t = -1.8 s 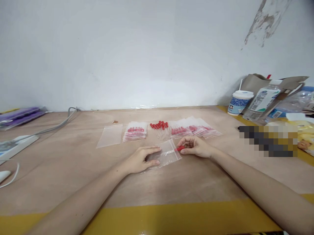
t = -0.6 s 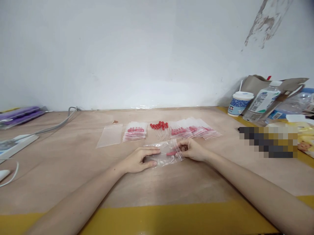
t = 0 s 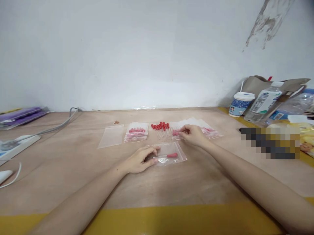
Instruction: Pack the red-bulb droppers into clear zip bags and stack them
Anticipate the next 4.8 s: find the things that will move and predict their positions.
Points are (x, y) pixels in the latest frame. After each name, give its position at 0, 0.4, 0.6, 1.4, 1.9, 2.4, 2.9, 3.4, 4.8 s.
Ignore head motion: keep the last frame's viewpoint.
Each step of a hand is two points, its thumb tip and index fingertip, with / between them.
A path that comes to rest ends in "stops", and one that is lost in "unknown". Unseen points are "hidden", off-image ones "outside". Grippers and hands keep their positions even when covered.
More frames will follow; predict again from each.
red-bulb dropper: hidden (168, 131) (169, 131) (193, 135) (188, 145) (180, 150) (180, 151) (172, 153) (167, 156)
left hand: (158, 161)/(157, 158) (156, 162)/(157, 159) (158, 162)/(161, 156) (159, 164)/(164, 151) (159, 164)/(164, 150) (159, 164)/(163, 148) (159, 163)/(163, 148) (159, 164)/(164, 148) (158, 163)/(160, 154)
right hand: (180, 133)/(179, 134) (169, 127)/(172, 130) (169, 128)/(173, 129) (189, 132)/(197, 121) (186, 140)/(190, 130) (189, 152)/(186, 148) (189, 151)/(189, 150) (181, 153)/(182, 154) (182, 150)/(180, 150)

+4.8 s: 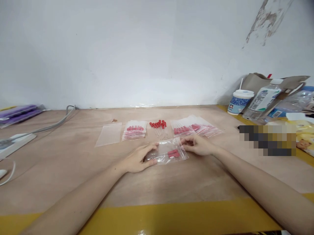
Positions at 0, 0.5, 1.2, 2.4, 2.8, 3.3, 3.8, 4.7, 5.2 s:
red-bulb dropper: hidden (165, 128) hidden (185, 145) (173, 150) (166, 151) (167, 151) hidden hidden
red-bulb dropper: hidden hidden hidden hidden hidden hidden (166, 130) (187, 135) (180, 143)
left hand: (157, 161)/(159, 152) (157, 160)/(162, 151) (157, 160)/(162, 150) (157, 160)/(161, 146) (158, 160)/(161, 145) (158, 160)/(161, 148) (157, 161)/(162, 148) unknown
right hand: (180, 148)/(179, 149) (164, 125)/(165, 124) unknown

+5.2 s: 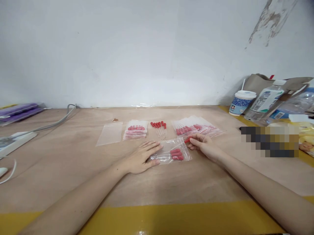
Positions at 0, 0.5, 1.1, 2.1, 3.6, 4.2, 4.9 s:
red-bulb dropper: (181, 143) (171, 148) (166, 147) stops
red-bulb dropper: hidden hidden (166, 130) hidden (174, 144) (168, 145) (165, 145)
right hand: (189, 139)/(189, 138) (181, 146)/(182, 144) (182, 136)/(181, 143) unknown

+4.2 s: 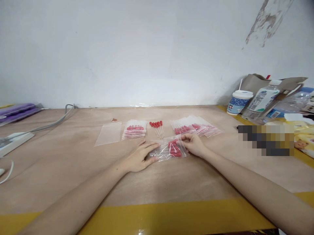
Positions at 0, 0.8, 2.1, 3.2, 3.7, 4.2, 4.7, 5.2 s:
clear zip bag: (167, 149) (167, 148) hidden (180, 126) stops
clear zip bag: (109, 134) (109, 134) (104, 123) (160, 150) stops
red-bulb dropper: (162, 128) (162, 128) (163, 129) (183, 133) (184, 134) (180, 136) (170, 149) (165, 151)
left hand: (158, 158)/(162, 145) (158, 159)/(163, 146) (107, 127)/(110, 128) (155, 160)/(162, 151) unknown
right hand: (176, 142)/(178, 142) (177, 139)/(179, 142) (166, 126)/(163, 126) (183, 131)/(189, 124) (183, 132)/(190, 125) (181, 134)/(186, 131) (177, 152)/(180, 146) (171, 155)/(173, 151)

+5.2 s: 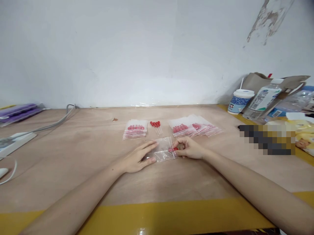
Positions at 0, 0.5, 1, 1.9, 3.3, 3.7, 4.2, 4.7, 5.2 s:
red-bulb dropper: (166, 151) (164, 154) (160, 156) (161, 157) (161, 156) stops
red-bulb dropper: (160, 129) (160, 129) (160, 129) (161, 128) (177, 144) (167, 150) (163, 152) stops
left hand: (155, 159)/(159, 145) (155, 159)/(159, 146) (151, 162)/(156, 147) (152, 158)/(158, 151) (153, 158)/(159, 147) (154, 158)/(161, 147) (155, 158)/(161, 147) stops
right hand: (172, 154)/(174, 150) (173, 155)/(170, 153) (169, 155)/(171, 157) (158, 127)/(159, 127) (182, 142)/(184, 139) (175, 151)/(175, 148) (173, 150)/(172, 150) (171, 148)/(172, 152) (177, 143)/(178, 139)

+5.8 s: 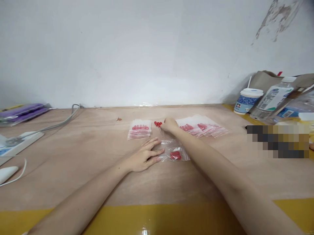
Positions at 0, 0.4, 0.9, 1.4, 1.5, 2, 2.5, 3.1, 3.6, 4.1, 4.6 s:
red-bulb dropper: (162, 129) (170, 123) (196, 136) (183, 145) (181, 148) (168, 151) (169, 152) stops
red-bulb dropper: (160, 129) (160, 129) (160, 129) (160, 129) (160, 129) (160, 129) (160, 129) (176, 127) (200, 136) (195, 141) (176, 152)
right hand: (161, 125)/(164, 124) (166, 121)/(165, 123) (194, 132)/(202, 125) (188, 144)/(189, 142) (187, 148)/(187, 146) (180, 148)/(181, 149) (171, 127)/(170, 126) (175, 124)/(176, 114) (199, 132)/(204, 127) (197, 135)/(203, 134) (185, 148)/(186, 148)

